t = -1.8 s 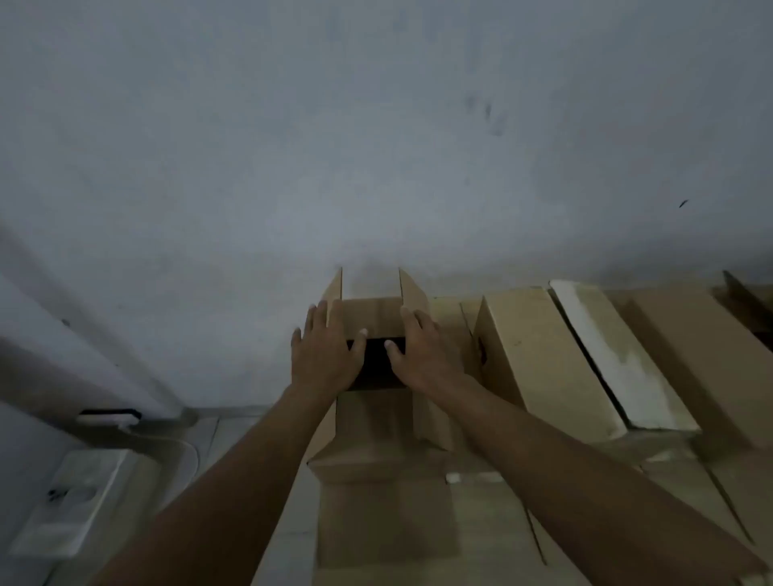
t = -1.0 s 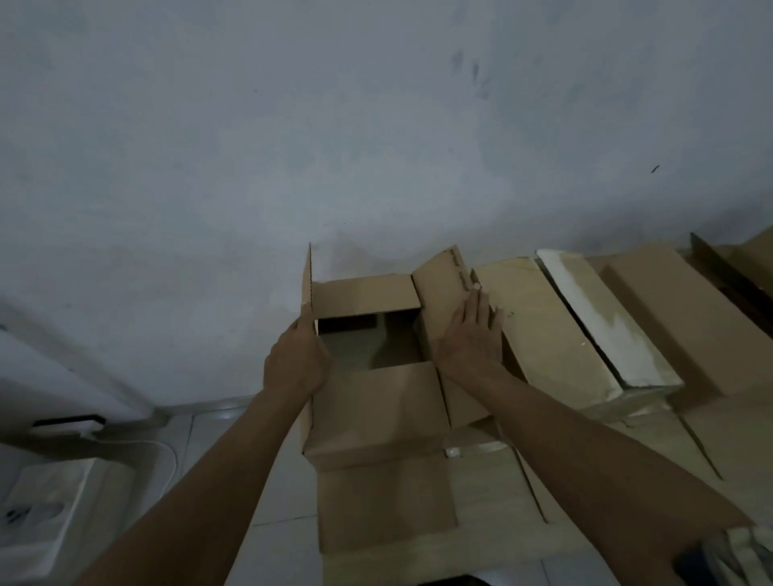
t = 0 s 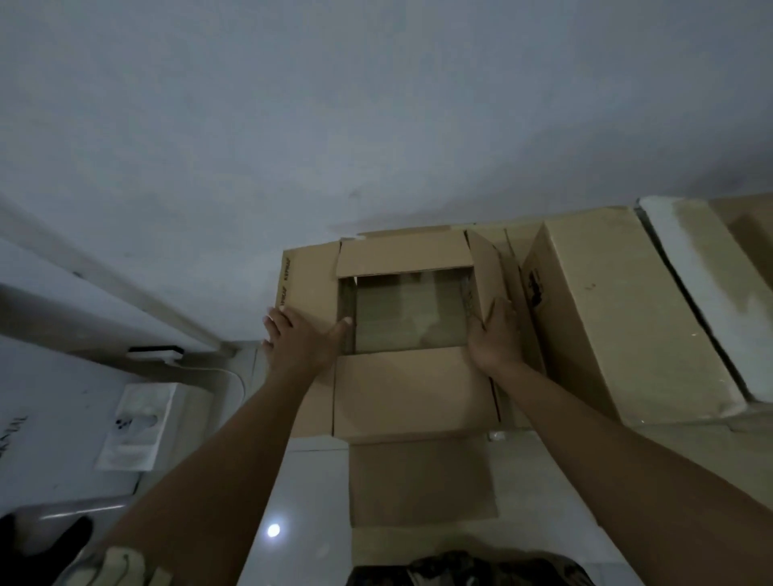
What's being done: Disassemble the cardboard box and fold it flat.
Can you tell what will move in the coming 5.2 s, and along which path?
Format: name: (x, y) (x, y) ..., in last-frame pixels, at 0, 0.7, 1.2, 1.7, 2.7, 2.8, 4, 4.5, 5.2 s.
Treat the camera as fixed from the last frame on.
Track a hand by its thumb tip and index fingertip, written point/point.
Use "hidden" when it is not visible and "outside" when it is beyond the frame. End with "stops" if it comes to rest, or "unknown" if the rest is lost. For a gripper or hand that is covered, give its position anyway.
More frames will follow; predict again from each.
plain brown cardboard box: (408, 353) (408, 344) (385, 344) (394, 369) (407, 348) (407, 348) (395, 367) (375, 396) (381, 447)
left hand: (350, 318)/(280, 305) (345, 318)/(352, 329) (394, 383)/(387, 365) (393, 475)/(394, 449) (399, 245)/(398, 220) (398, 244)/(398, 227) (304, 296)/(277, 301) (286, 308)/(306, 319) (335, 356)/(337, 350)
right hand: (475, 318)/(502, 298) (470, 316)/(491, 300) (422, 332)/(450, 362) (422, 481)/(434, 432) (413, 445)/(448, 438) (411, 442)/(448, 437) (533, 389)/(540, 381) (441, 364)/(441, 346) (412, 409)/(412, 374)

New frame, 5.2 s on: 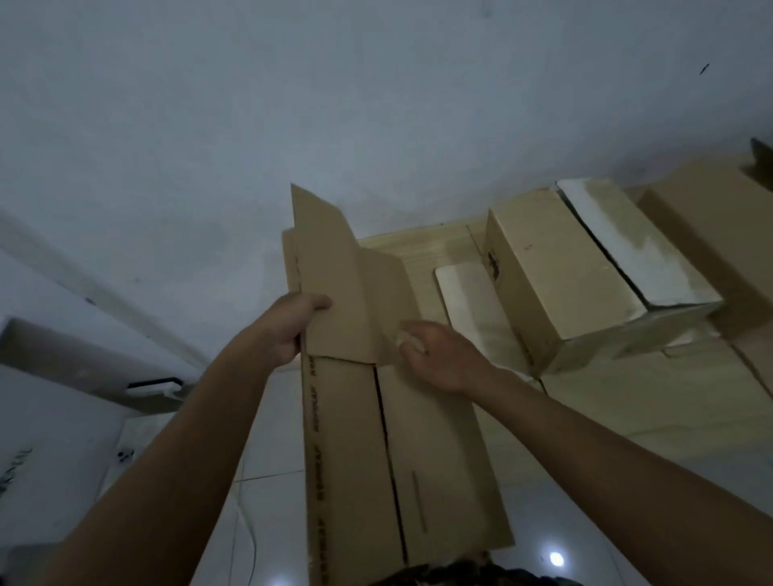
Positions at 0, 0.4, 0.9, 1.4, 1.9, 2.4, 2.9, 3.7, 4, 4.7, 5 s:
plain brown cardboard box: (377, 375) (345, 346) (340, 355) (408, 355) (411, 371) (403, 355) (409, 302) outside outside outside outside
left hand: (333, 301)/(334, 299) (286, 276)/(303, 281) (261, 287)/(278, 294) (326, 324)/(327, 332) (371, 359)/(332, 355) (352, 319)/(334, 333) (343, 255)/(322, 273) outside outside outside outside
right hand: (398, 340)/(397, 320) (422, 274)/(444, 295) (423, 303)/(413, 321) (468, 293)/(484, 307) (468, 323)/(488, 334) (449, 316)/(464, 310) (477, 259)/(492, 258) outside unknown

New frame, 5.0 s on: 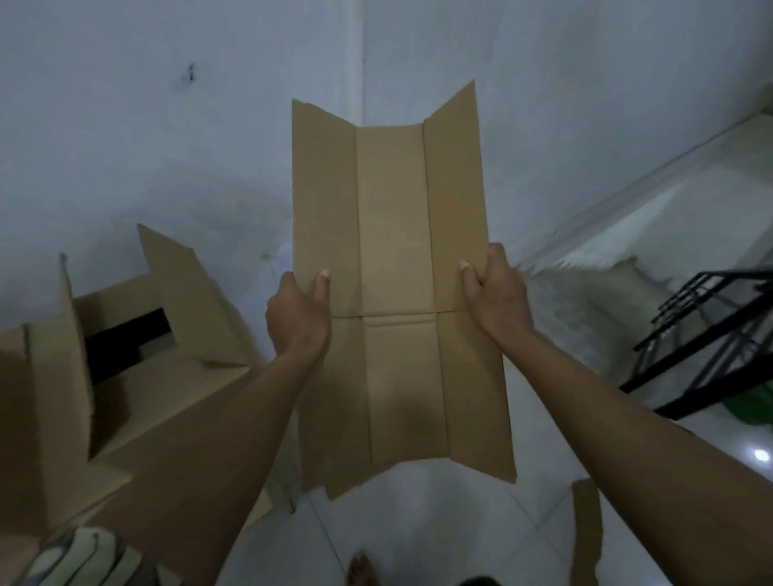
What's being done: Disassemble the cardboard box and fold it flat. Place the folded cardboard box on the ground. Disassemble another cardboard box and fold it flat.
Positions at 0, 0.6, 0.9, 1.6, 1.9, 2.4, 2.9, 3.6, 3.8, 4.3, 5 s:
plain brown cardboard box: (399, 300) (393, 331) (383, 375) (357, 408) (353, 415) (352, 418) (353, 407) (353, 407) (353, 407) hidden hidden
left hand: (321, 267)/(305, 289) (344, 327)/(331, 347) (346, 376)/(340, 393) (327, 410)/(320, 420) (320, 414)/(313, 426) (337, 418)/(324, 411) (339, 388)/(330, 387) (165, 247)/(133, 231) outside unknown
right hand: (465, 259)/(477, 259) (421, 295)/(428, 302) (404, 344)/(409, 345) (372, 381)/(376, 381) (367, 384)/(373, 380) (361, 406)/(361, 391) (367, 373)/(363, 363) (254, 236)/(240, 211) (102, 281)/(84, 250) outside outside

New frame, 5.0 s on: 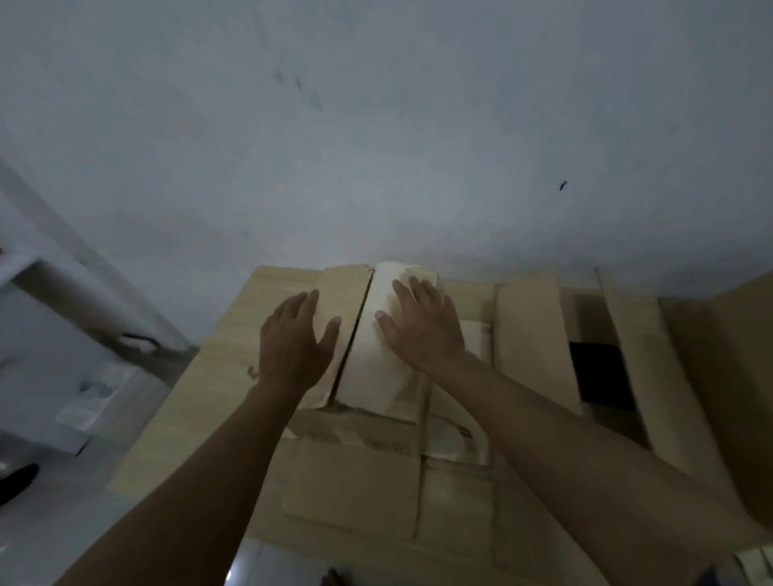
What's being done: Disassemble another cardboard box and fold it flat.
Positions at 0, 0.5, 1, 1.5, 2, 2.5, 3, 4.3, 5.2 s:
PICO cardboard box with white patches: (362, 356) (360, 355) (364, 355) (385, 353) (356, 348) (369, 353) (357, 353) (351, 361) (356, 367)
left hand: (336, 321)/(313, 298) (344, 336)/(336, 301) (355, 337)/(336, 299) (347, 315)/(334, 289) (269, 283)/(272, 247) (306, 315)/(301, 339) (311, 314)/(306, 319) (361, 245)/(362, 222) (322, 280)/(303, 257)
right hand: (380, 310)/(398, 278) (349, 337)/(398, 308) (365, 310)/(383, 280) (436, 329)/(486, 306) (415, 331)/(426, 344) (417, 333)/(425, 342) (350, 314)/(368, 340) (302, 421)/(346, 442) (421, 367)/(473, 379)

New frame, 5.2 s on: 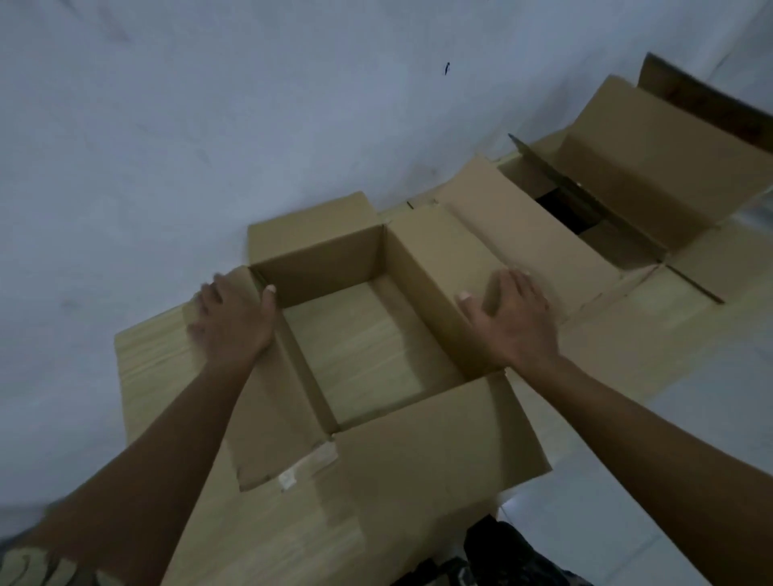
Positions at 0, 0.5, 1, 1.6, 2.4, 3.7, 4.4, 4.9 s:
PICO cardboard box with white patches: (368, 350) (357, 364) (343, 379) (397, 379) (350, 393) (369, 406) (373, 407) (523, 353)
left hand: (271, 286)/(215, 277) (223, 325)/(216, 339) (320, 356)/(341, 356) (316, 377)/(311, 395) (215, 437)/(222, 454) (284, 390)/(268, 396) (274, 358)/(261, 363) (366, 254)/(333, 256)
right hand: (464, 295)/(499, 277) (472, 274)/(479, 273) (384, 261)/(379, 274) (444, 327)/(435, 294) (429, 304)/(423, 284) (416, 339)/(446, 326) (430, 324)/(440, 318) (662, 220)/(659, 214)

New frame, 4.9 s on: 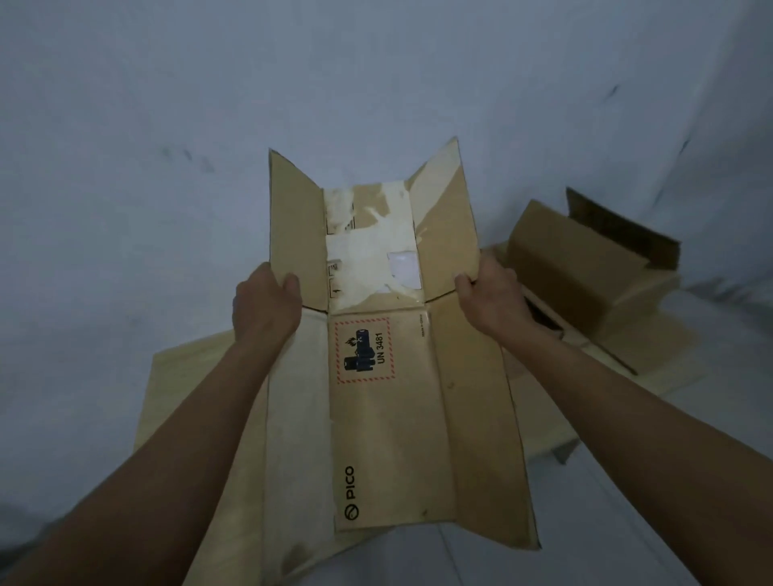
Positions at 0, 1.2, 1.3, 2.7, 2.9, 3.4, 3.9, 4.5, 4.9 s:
PICO cardboard box with white patches: (384, 344) outside outside (683, 317) (650, 340) (616, 373) (607, 382) (659, 337) (659, 337)
left hand: (290, 271)/(279, 275) outside outside (627, 322)/(621, 331) (601, 343)/(598, 354) (567, 367)/(557, 370) (571, 382)/(555, 375) (618, 330)/(604, 328) (682, 217)/(659, 214)
right hand: (462, 269)/(469, 268) outside outside (683, 297)/(681, 298) (653, 322)/(651, 322) (614, 352)/(614, 351) (607, 369)/(604, 355) (640, 324)/(631, 316) (699, 216)/(684, 207)

